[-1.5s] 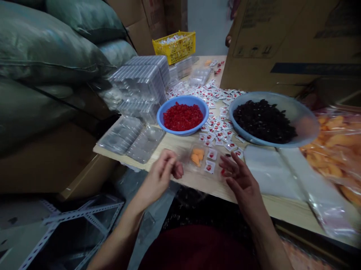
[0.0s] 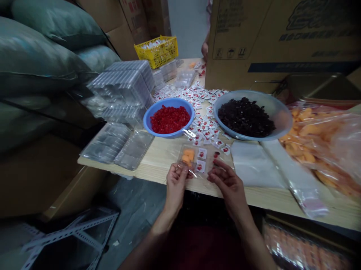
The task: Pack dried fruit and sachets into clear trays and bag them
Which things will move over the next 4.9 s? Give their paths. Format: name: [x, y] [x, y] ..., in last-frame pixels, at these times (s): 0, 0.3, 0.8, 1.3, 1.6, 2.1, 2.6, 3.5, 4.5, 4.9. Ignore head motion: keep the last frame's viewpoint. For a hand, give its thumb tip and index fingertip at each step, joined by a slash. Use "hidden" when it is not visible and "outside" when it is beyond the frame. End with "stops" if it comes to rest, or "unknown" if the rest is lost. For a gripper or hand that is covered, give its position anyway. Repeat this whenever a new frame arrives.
clear compartment tray: [201, 160] [201, 161] [199, 159] [203, 177] [210, 181] [189, 164] [200, 164] [231, 182] [243, 176] [243, 169]
clear plastic lid: [201, 160] [201, 161] [199, 158] [203, 177] [211, 182] [190, 164] [201, 164] [232, 182] [245, 176] [246, 170]
left hand: [186, 168]/[183, 170] [183, 158]/[174, 149] [180, 149]/[182, 145] [187, 174]/[181, 161] [199, 187]/[196, 179] [183, 173]/[181, 164] [195, 172]/[193, 162] [230, 191]/[227, 185] [240, 182]/[237, 180] [244, 177]/[238, 173]
right hand: [214, 173]/[217, 161] [218, 168]/[226, 154] [214, 162]/[221, 151] [224, 177]/[231, 160] [242, 178]/[245, 159] [239, 167]/[238, 167] [247, 166]/[252, 172] [255, 168]/[255, 172] [264, 190]/[259, 192] [250, 187]/[247, 190]

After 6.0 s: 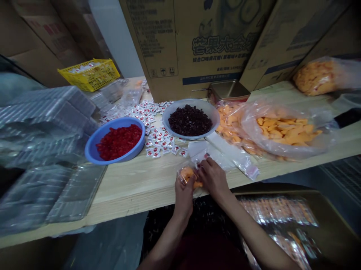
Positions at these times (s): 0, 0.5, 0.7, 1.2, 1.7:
clear compartment tray: [200, 170] [208, 156] [203, 165] [183, 172] [174, 177]
clear plastic lid: [200, 170] [208, 156] [203, 165] [183, 172] [174, 177]
clear plastic bag: [206, 161] [209, 154] [203, 163] [186, 169] [175, 175]
left hand: [195, 174]/[191, 169] [189, 159]/[201, 162] [193, 160]/[196, 159] [166, 174]/[171, 173] [158, 190]/[161, 179]
right hand: [200, 168]/[199, 168] [194, 169]/[192, 172] [209, 166]/[206, 160] [221, 162]/[219, 152] [193, 190]/[182, 179]

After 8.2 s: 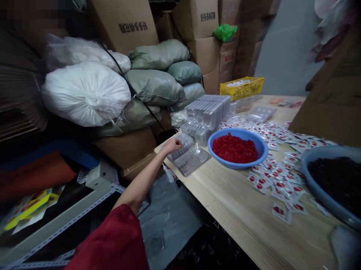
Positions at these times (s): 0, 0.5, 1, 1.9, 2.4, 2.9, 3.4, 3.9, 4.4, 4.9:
clear compartment tray: [179, 146] [179, 144] [216, 159] [264, 219] stops
dark dried fruit piece: hidden hidden hidden hidden hidden outside [302, 235] [297, 228] stops
left hand: [182, 144]/[180, 148] [185, 147]/[183, 144] [205, 152]/[206, 154] [238, 156]/[239, 155] [240, 150]/[240, 149] [302, 235]/[306, 238] [285, 208]/[283, 203] [238, 158]/[236, 155] [244, 152]/[243, 150] [291, 231]/[292, 236]

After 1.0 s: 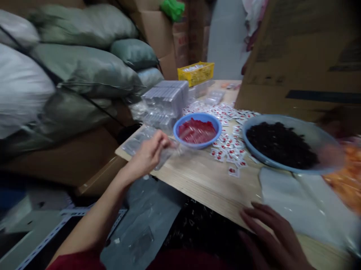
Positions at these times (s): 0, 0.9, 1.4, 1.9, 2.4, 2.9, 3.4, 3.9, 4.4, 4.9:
clear compartment tray: [179, 146] [224, 183] stops
dark dried fruit piece: hidden hidden hidden [285, 139] [246, 185] [244, 181] stops
left hand: [168, 142]/[170, 145] [202, 139]/[202, 137] [202, 133]/[202, 132] [247, 184]/[249, 185] [237, 169]/[236, 166] [202, 140]/[200, 138] [205, 134]/[204, 132] [241, 184]/[242, 188] [201, 143]/[201, 140] [205, 133]/[204, 133]
right hand: [246, 235]/[242, 219] [247, 180]/[244, 174] [281, 148]/[276, 144] [287, 139]/[286, 139] [249, 183]/[246, 185] [295, 157]/[289, 156] [278, 145]/[278, 146] [247, 194]/[246, 196] [299, 157]/[297, 161] [256, 161]/[253, 162]

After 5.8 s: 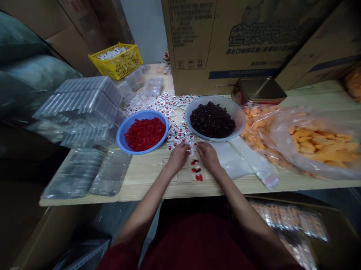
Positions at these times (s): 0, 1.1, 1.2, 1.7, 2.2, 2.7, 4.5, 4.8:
orange dried mango slice: hidden hidden hidden hidden hidden [285, 153] [175, 163] [175, 163]
orange dried mango slice: hidden hidden hidden hidden hidden hidden [323, 143] [173, 164]
left hand: [188, 154]/[191, 154] [179, 173]/[182, 172] [183, 178]/[186, 173] [169, 167]/[170, 160] [177, 166]/[176, 160] [183, 164]/[184, 160] [156, 164]/[157, 162] [159, 169]/[162, 168]
right hand: [198, 150]/[195, 150] [186, 174]/[182, 176] [188, 173]/[183, 172] [247, 152]/[246, 141] [284, 134]/[280, 132] [280, 153]/[284, 150] [310, 147]/[321, 138] [176, 170]/[172, 167]

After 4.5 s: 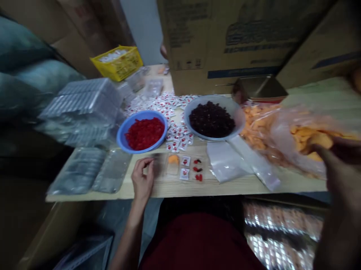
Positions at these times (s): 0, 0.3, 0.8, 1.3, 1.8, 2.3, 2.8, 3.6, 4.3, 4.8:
clear plastic lid: hidden hidden [109, 171] [109, 171] [109, 171] [109, 171] [111, 170] [92, 181] [153, 176] [157, 178]
orange dried mango slice: [319, 141] [171, 163] [171, 168] [171, 172] [170, 171] [169, 171] [169, 171] [169, 171] hidden hidden
left hand: [153, 163]/[155, 161] [157, 168]/[159, 166] [169, 170]/[173, 163] [167, 169]/[170, 166] [181, 175]/[182, 159] [122, 171]/[122, 170] [123, 171]/[125, 174] [85, 200]/[93, 201] [166, 184]/[166, 185] [168, 185]/[170, 187]
right hand: [306, 145]/[318, 136] [173, 169]/[169, 166] [177, 161]/[172, 160] [176, 165]/[172, 164] [188, 151]/[178, 153] [172, 186]/[167, 180] [206, 174]/[203, 168] [169, 192]/[168, 179] [171, 171]/[156, 166] [171, 175]/[160, 167]

